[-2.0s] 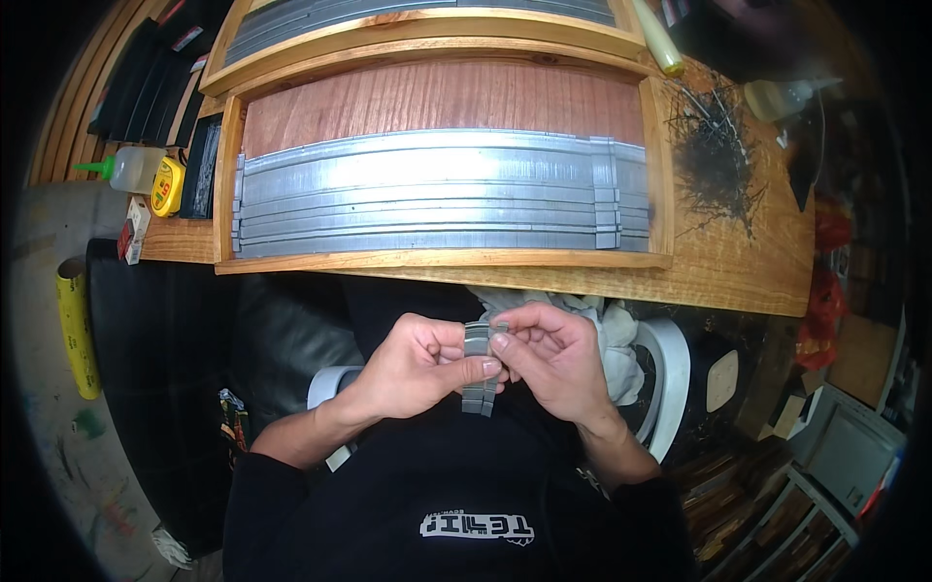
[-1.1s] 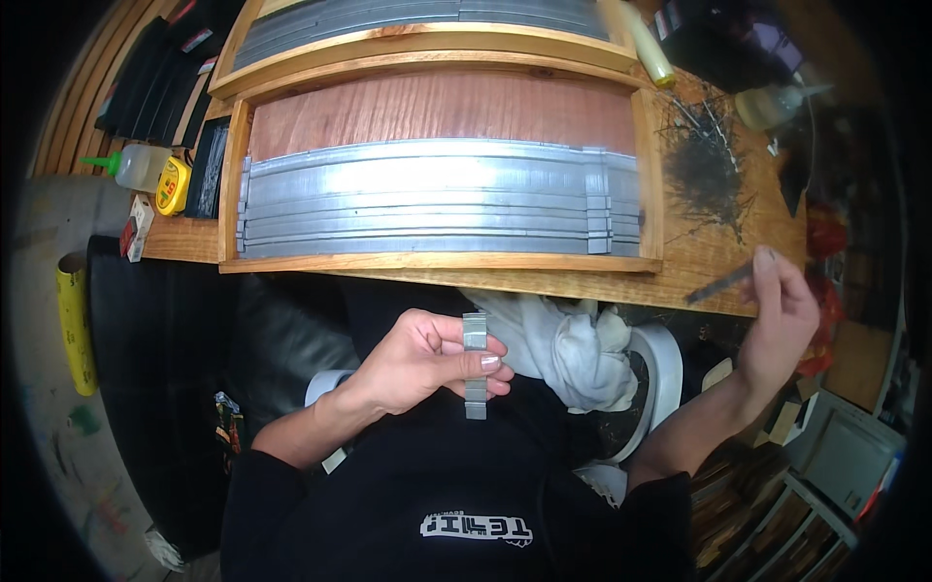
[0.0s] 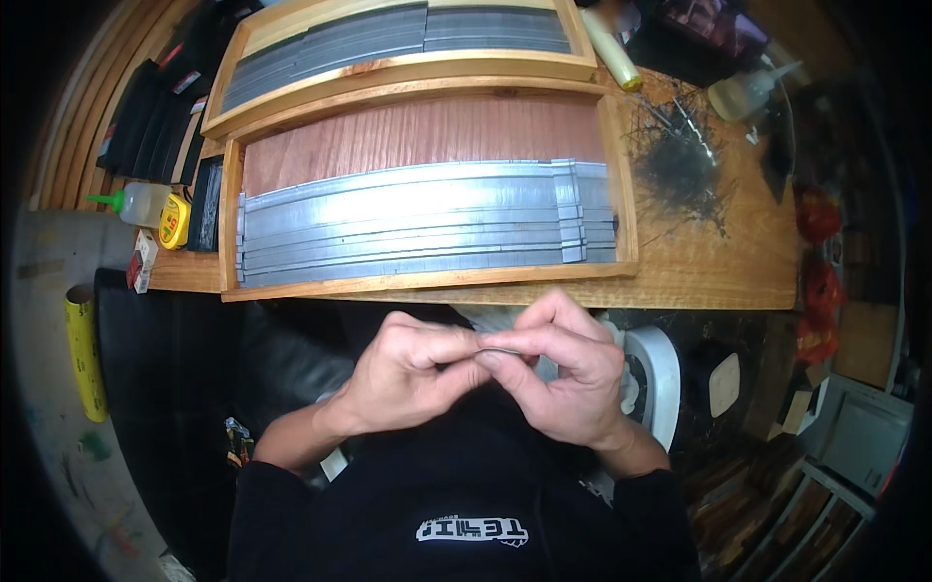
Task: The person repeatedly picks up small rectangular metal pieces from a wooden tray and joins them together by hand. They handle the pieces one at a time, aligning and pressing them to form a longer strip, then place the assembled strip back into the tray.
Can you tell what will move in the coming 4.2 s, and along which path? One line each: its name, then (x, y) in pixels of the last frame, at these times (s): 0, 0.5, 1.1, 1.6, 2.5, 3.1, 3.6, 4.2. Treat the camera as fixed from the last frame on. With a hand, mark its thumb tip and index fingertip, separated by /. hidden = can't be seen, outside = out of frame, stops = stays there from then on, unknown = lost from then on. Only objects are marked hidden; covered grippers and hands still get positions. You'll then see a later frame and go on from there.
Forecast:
wide stack of grey metal pieces: (489, 354) (476, 355) (476, 362) (476, 358) (479, 378) stops
left hand: (493, 368)/(502, 349) (490, 345)/(500, 343) (487, 362)/(497, 354) (486, 351)/(496, 349) (487, 377)/(500, 369) (487, 382)/(502, 373) stops
right hand: (487, 357)/(485, 339) (485, 325)/(472, 324) (471, 340)/(463, 339) (478, 326)/(470, 329) (470, 348)/(459, 336) (475, 356)/(469, 339) (475, 355)/(471, 338) (479, 358)/(472, 352)

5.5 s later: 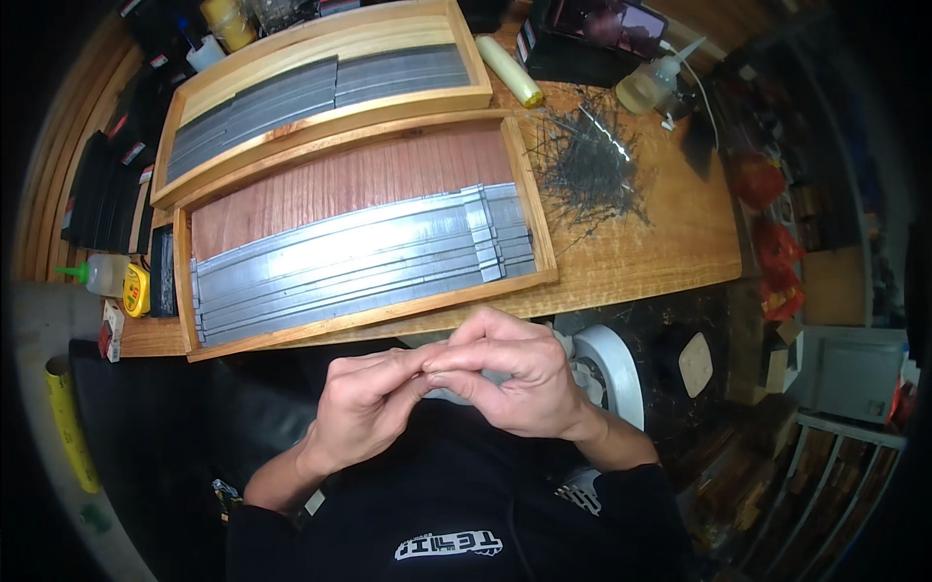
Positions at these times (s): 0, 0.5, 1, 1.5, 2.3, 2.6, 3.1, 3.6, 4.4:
wide stack of grey metal pieces: (431, 374) (417, 359) (426, 379) (429, 397) stops
left hand: (436, 381)/(446, 348) (425, 378)/(433, 357) (434, 367)/(446, 365) (437, 391)/(448, 385) (433, 397)/(446, 389) (432, 396)/(446, 386) (435, 401)/(446, 391) stops
right hand: (436, 382)/(429, 365) (419, 366)/(417, 352) (423, 352)/(416, 359) (414, 370)/(407, 364) (412, 380)/(407, 369) (415, 379)/(406, 367) (415, 377)/(411, 367) (422, 375)/(415, 366) (423, 379)/(419, 373)

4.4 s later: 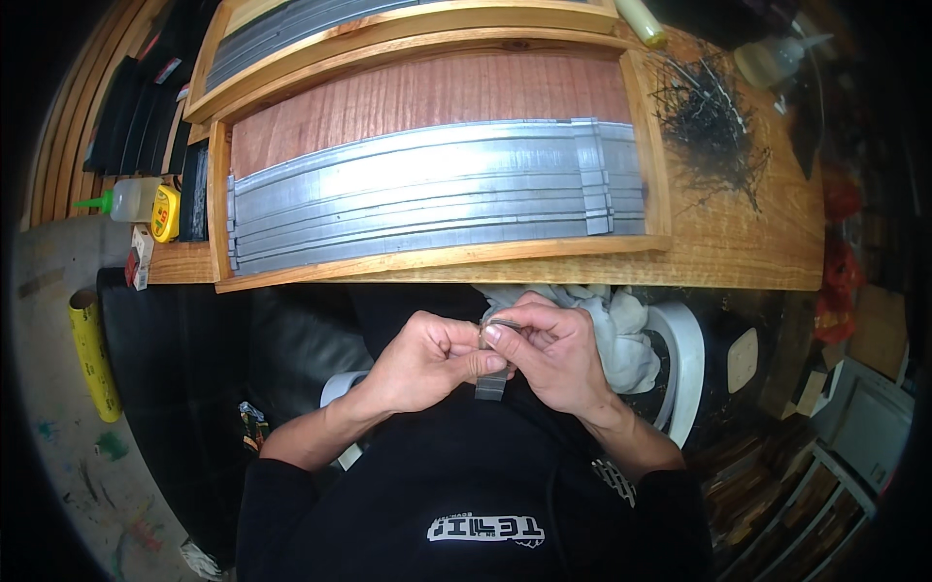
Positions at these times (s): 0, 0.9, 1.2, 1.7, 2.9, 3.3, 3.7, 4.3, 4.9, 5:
wide stack of grey metal pieces: (492, 362) (547, 367) (516, 377) (516, 363) (507, 327) (507, 329) (502, 339) (501, 323) (488, 337) (489, 336)
left hand: (500, 362)/(511, 353) (532, 351)/(546, 338) (516, 359)/(527, 357) (523, 355)/(534, 348) (516, 328)/(523, 321) (519, 329)/(526, 323) (514, 329)/(522, 320) (506, 314)/(538, 297) (501, 332)/(513, 330) (500, 325)/(513, 321)
right hand: (490, 334)/(486, 325) (567, 321)/(555, 312) (517, 335)/(506, 332) (509, 324)/(501, 317) (494, 392)/(489, 376) (495, 397)/(490, 382) (508, 424)/(501, 399) (503, 342)/(503, 313) (493, 313)/(482, 315) (492, 303)/(481, 306)

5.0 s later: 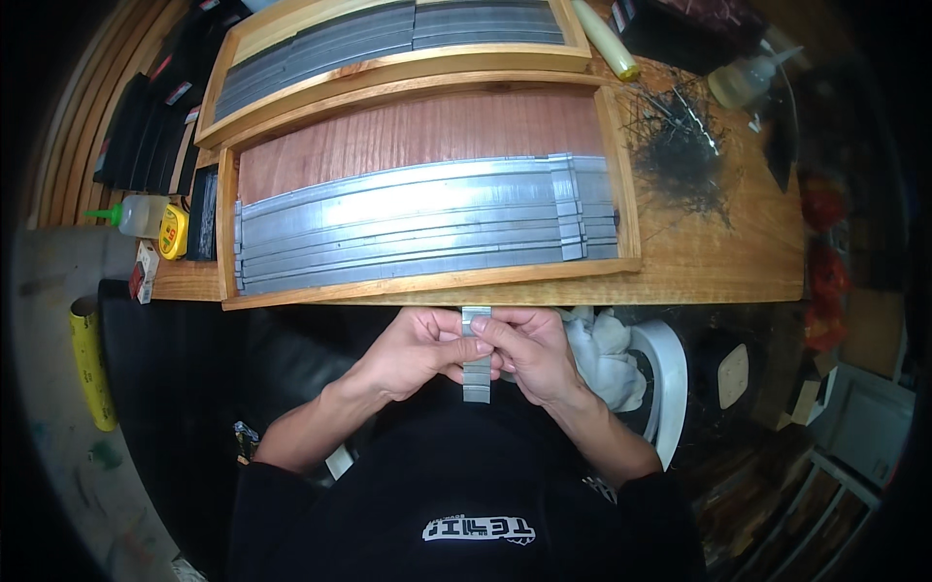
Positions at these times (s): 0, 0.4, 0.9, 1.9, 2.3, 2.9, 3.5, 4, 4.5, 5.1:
wide stack of grey metal pieces: (476, 355) (479, 369) (478, 383) (478, 381) (477, 380) (477, 382) (478, 383) (478, 382) (478, 383) (479, 347)
left hand: (486, 344)/(498, 341) (490, 365)/(502, 359) (491, 377)/(504, 372) (489, 380)/(502, 369) (486, 376)/(497, 373) (489, 376)/(498, 376) (488, 377)/(500, 371) (487, 379)/(501, 369) (488, 380)/(502, 372) (497, 355)/(507, 338)
right hand: (478, 324)/(469, 327) (481, 343)/(469, 335) (478, 357)/(465, 338) stops

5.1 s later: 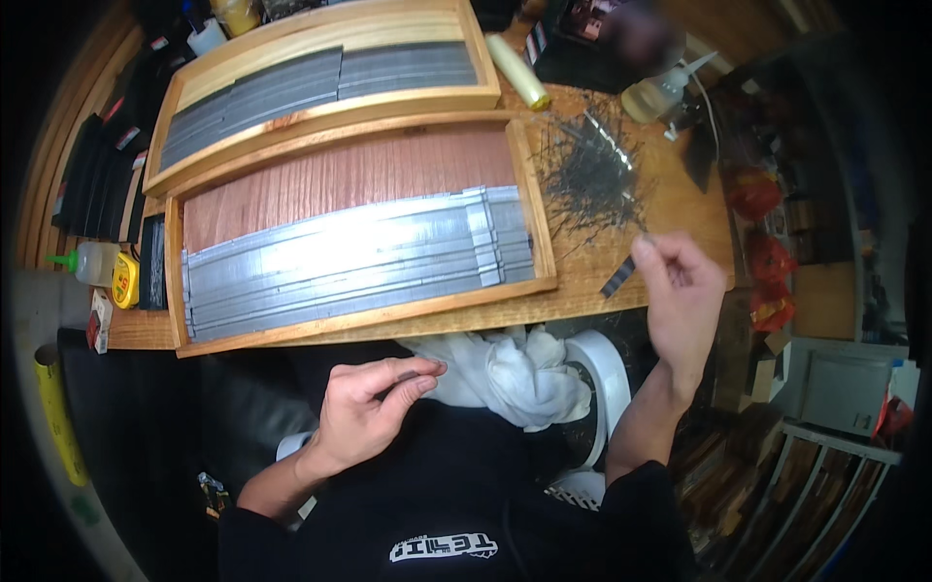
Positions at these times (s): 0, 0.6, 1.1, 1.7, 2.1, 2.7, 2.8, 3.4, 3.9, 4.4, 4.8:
wide stack of grey metal pieces: (412, 375) (416, 343) (366, 330) (358, 75) (358, 74) (354, 75) (350, 74) hidden hidden hidden hidden
left hand: (429, 381)/(437, 365) (421, 340)/(431, 320) (396, 337)/(358, 231) (334, 169)/(326, 114) (366, 159)/(362, 98) (357, 131)/(340, 88) (352, 125)/(329, 80) (134, 97)/(165, 64) (265, 375)/(259, 362) (273, 347)/(253, 331) (225, 360)/(198, 333)
right hand: (639, 246)/(635, 249) (421, 352)/(409, 331) (387, 335)/(360, 307) (343, 34)/(346, 32) (346, 39)/(354, 32) (371, 73)/(379, 82) (360, 76)/(376, 82) (268, 124)/(274, 111) (539, 177)/(531, 168) (365, 221)/(346, 214) (213, 249)/(218, 244)

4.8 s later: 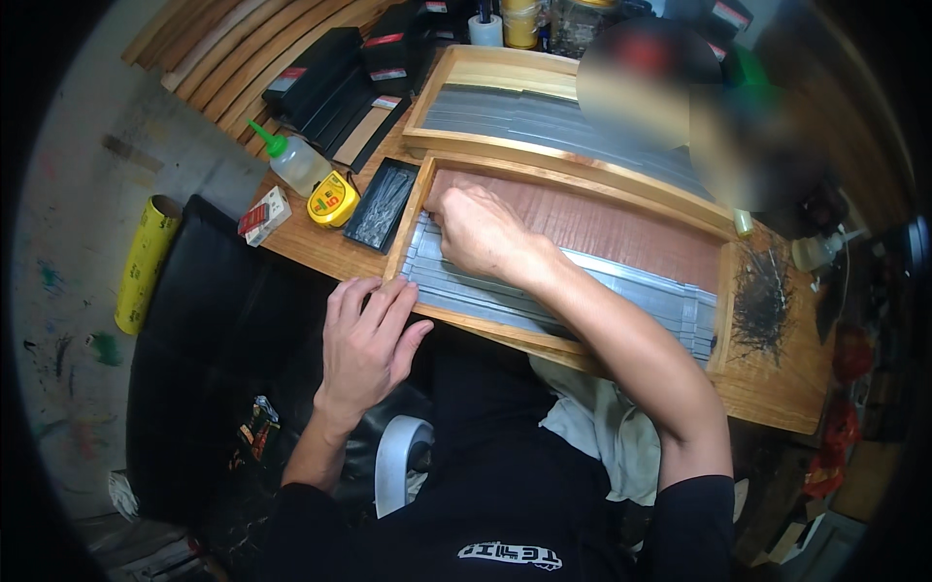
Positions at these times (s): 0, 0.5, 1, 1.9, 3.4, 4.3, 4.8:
narrow grey metal strip: (412, 247) (413, 249) (385, 239) (425, 207) (570, 278) (554, 295) (539, 300)
left hand: (425, 326)/(414, 289) (423, 321)/(415, 285) (378, 251)/(371, 226) (389, 224)/(385, 212) (521, 276)/(526, 267) (525, 286)/(534, 265) (515, 290)/(530, 277)
right hand: (450, 225)/(452, 222) (420, 213)/(432, 214) (397, 222)/(403, 223) (457, 233)/(460, 226) (572, 335)/(580, 315) (565, 347)/(568, 326) (565, 372)/(561, 358)

